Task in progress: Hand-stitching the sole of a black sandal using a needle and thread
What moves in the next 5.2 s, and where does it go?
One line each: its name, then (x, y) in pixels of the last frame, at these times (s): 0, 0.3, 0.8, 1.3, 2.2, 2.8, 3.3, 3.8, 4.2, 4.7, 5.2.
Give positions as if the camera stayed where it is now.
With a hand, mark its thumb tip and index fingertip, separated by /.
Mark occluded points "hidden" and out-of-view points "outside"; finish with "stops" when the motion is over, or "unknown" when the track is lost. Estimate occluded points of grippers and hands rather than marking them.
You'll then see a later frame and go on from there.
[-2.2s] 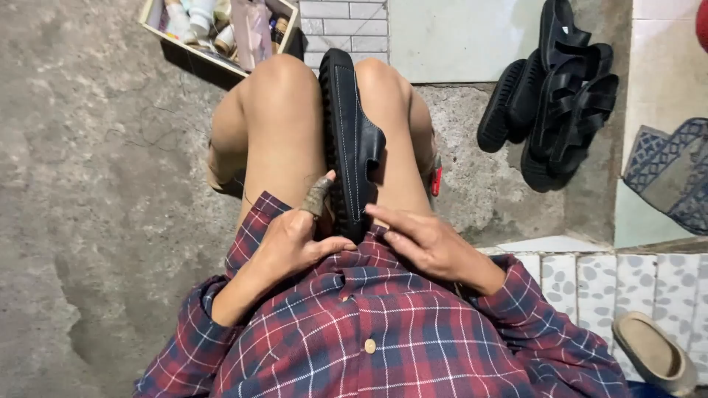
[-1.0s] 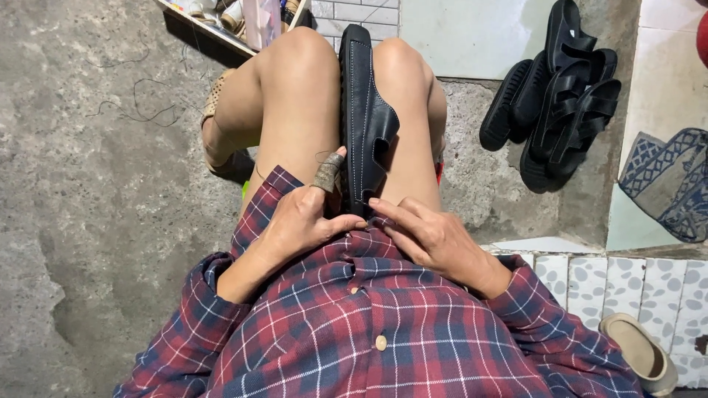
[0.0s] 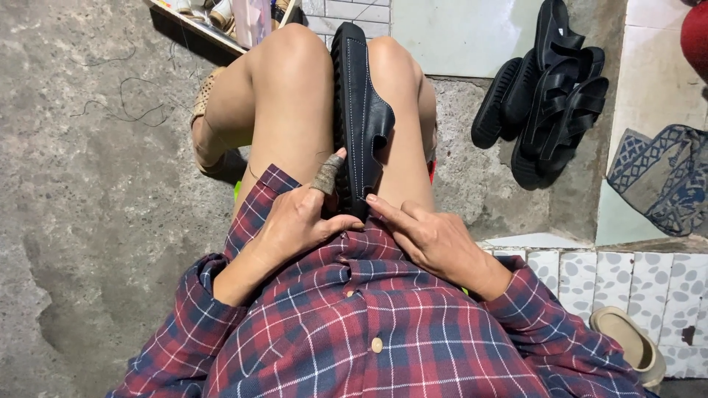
long dark sewing thread: (252, 171) (252, 172) (252, 173) (254, 171) (253, 174) (257, 176) (255, 178) (251, 175) (252, 176) (242, 185) (344, 196)
left hand: (356, 225)/(341, 151) (357, 224)/(343, 150) (358, 223)/(344, 151) (364, 220)/(355, 152) (367, 216)/(354, 154) (363, 214)/(348, 150) (368, 217)/(350, 174) (369, 217)/(326, 204) (361, 216)/(351, 160) (352, 238)/(354, 192) (335, 220)/(339, 213)
right hand: (394, 232)/(369, 198) (395, 229)/(365, 198) (394, 227)/(362, 195) (409, 224)/(373, 197) (393, 220)/(368, 202) (377, 209)/(357, 193) (385, 216)/(362, 200) (390, 215)/(366, 200) (374, 222)/(369, 203) (357, 189)/(337, 184) (359, 180)/(355, 175)

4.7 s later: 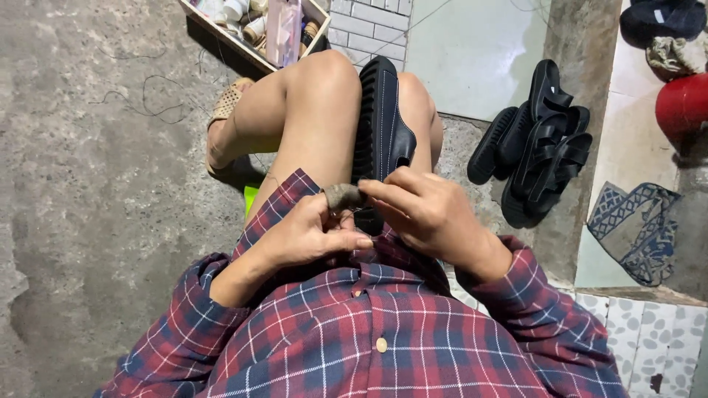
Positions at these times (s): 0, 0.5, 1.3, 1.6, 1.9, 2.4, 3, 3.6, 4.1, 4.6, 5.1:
wooden-handled stitching awl: hidden (379, 198) (401, 219) (396, 221) (399, 220) (405, 219) (458, 250) hidden hidden hidden hidden
long dark sewing thread: (274, 181) (365, 204) (358, 218) (360, 221) (391, 238) (344, 207) (339, 206) (387, 214) (399, 191) (411, 180) (411, 180)
left hand: (368, 243)/(373, 202) (360, 222)/(365, 216) (362, 233)/(361, 209) (363, 227)/(354, 214) (359, 213)/(340, 207) (320, 199)/(315, 180) (299, 172)/(281, 169) (280, 161)/(264, 160) (287, 161)/(289, 140) (376, 234)/(371, 159) (376, 233)/(373, 161)
right hand: (381, 197)/(365, 190) (383, 189)/(379, 185) (400, 237)/(379, 216) (412, 250)/(387, 220) (481, 293)/(452, 265) (391, 230)/(387, 213) (415, 264)/(411, 257) unknown

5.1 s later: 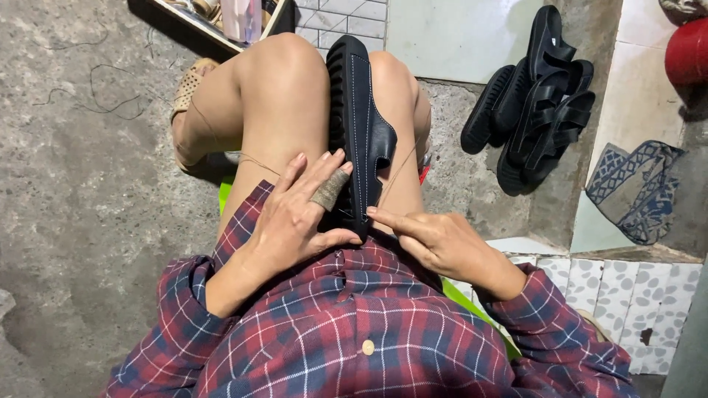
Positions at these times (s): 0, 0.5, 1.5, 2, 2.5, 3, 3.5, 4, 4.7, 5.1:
black leather sandal with white stitching: (357, 136) (359, 136) (359, 128) (354, 144) (357, 146) (359, 148) (361, 148) (358, 142) (359, 146) (355, 153)
wooden-handled stitching awl: hidden hidden hidden hidden (381, 232) (399, 233) (400, 258) (389, 248) (388, 298) (528, 207)
long dark sewing thread: (397, 176) (397, 176) (397, 176) (398, 203) (397, 199) (393, 209) (391, 209) (389, 209) (393, 229) (377, 236)
left hand: (360, 244)/(350, 167) (362, 241)/(354, 167) (363, 232)/(351, 163) (305, 276)/(298, 271) (330, 226)/(327, 215) (347, 229)/(343, 213) (358, 244)/(352, 235) (348, 249)/(332, 251) (338, 259)/(323, 258) (334, 246)/(312, 230)
right hand: (403, 234)/(368, 210) (407, 235)/(367, 208) (374, 229)/(358, 216) (368, 250)/(351, 234) (374, 243)/(351, 230) (438, 264)/(408, 238) (416, 267)/(394, 256) (398, 257)/(388, 250) (407, 297)/(381, 303) (521, 224)/(513, 208)

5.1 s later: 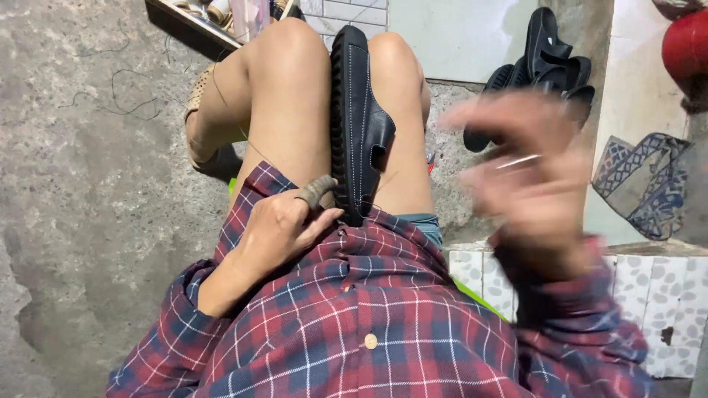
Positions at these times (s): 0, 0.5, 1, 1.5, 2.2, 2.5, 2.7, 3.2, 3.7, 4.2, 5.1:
black leather sandal with white stitching: (357, 124) (360, 120) (359, 121) (360, 118) (361, 115) (364, 115) (364, 110) (362, 103) (359, 118) (354, 117) (360, 116)
wooden-handled stitching awl: (525, 161) (375, 213) (386, 201) (380, 194) (390, 186) (392, 185) (389, 183) (436, 170) (383, 195) (371, 193) hidden
long dark sewing thread: (382, 210) (402, 181) (390, 174) (397, 169) (402, 162) (369, 159) (368, 153) (376, 166) (401, 177) (396, 174) (375, 102)
left hand: (339, 212)/(318, 199) (349, 212)/(314, 218) (344, 207)/(315, 217) (320, 212)/(328, 210) (294, 129)/(301, 132) (368, 79)/(373, 80) (371, 60)/(374, 66) (312, 61)/(304, 59) (345, 201)/(326, 201) (339, 203)/(329, 193) (350, 223)/(341, 135)
right hand: (519, 178)/(512, 165) (366, 222)/(365, 214) (360, 212)/(360, 208) (362, 202)/(359, 199) (366, 195)/(365, 190) (368, 201)/(365, 194) (364, 197)/(364, 193) (410, 180)/(408, 178) (359, 209)/(358, 198) (350, 203)/(347, 193) (388, 209)/(356, 182)

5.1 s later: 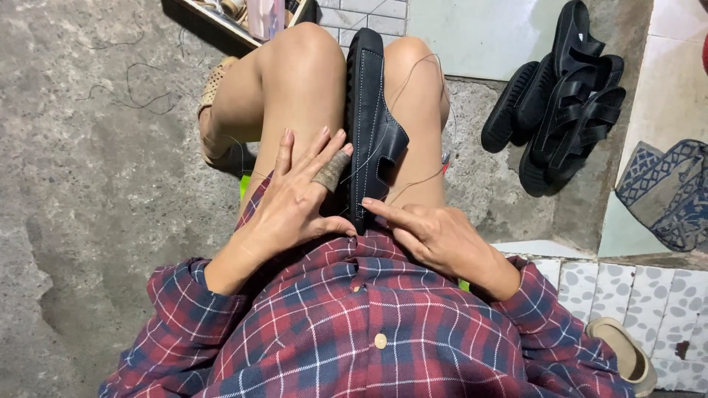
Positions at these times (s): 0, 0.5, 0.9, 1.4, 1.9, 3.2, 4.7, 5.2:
wooden-handled stitching awl: hidden hidden hidden hidden hidden (408, 240) (411, 235) (425, 229)
long dark sewing thread: (385, 117) (385, 117) (385, 117) (385, 117) (386, 125) (388, 210) (385, 202) (410, 220)
left hand: (357, 238)/(350, 149) (362, 234)/(360, 151) (366, 227)/(357, 150) (359, 227)/(341, 177) (328, 254)/(331, 247) (356, 227)/(354, 208) (331, 223)/(289, 231) (327, 225)/(287, 233)
right hand: (396, 227)/(363, 199) (411, 228)/(370, 202) (398, 228)/(369, 206) (378, 223)/(359, 208) (384, 223)/(366, 210) (425, 249)/(399, 234) (416, 241)/(401, 232) (515, 262)/(509, 239)

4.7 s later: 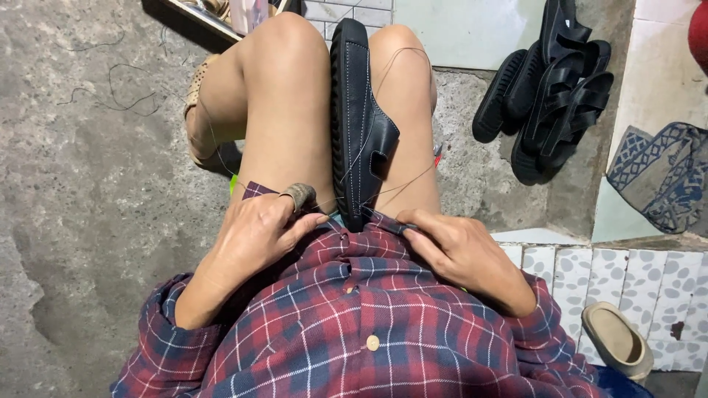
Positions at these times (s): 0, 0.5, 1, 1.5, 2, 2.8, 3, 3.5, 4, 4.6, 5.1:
wooden-handled stitching awl: (405, 227) (419, 220) (433, 213) (406, 204) (403, 190) hidden hidden hidden (382, 193) (393, 197) (387, 195)
long dark sewing thread: (377, 195) (403, 211) (382, 208) (368, 148) (363, 133) (373, 80) (373, 80) (373, 80) (374, 90) (377, 88) (379, 86)
left hand: (324, 218)/(282, 228) (320, 221)/(279, 230) (324, 191)/(341, 205) (364, 24)/(365, 71) outside/(346, 18) (360, 222)/(314, 196) (364, 224)/(346, 143) (370, 217)/(348, 124) (341, 213)/(334, 176) (338, 190)/(341, 186) (351, 194)/(349, 174)
right hand: (410, 233)/(394, 224) (509, 249)/(503, 227) (414, 221)/(415, 198) (377, 230)/(378, 228) (376, 200)/(378, 198) (404, 216)/(372, 189) (405, 217)/(372, 188) (391, 210)/(367, 188) (377, 212)/(363, 197) (389, 208)/(369, 193) (421, 216)/(388, 195)

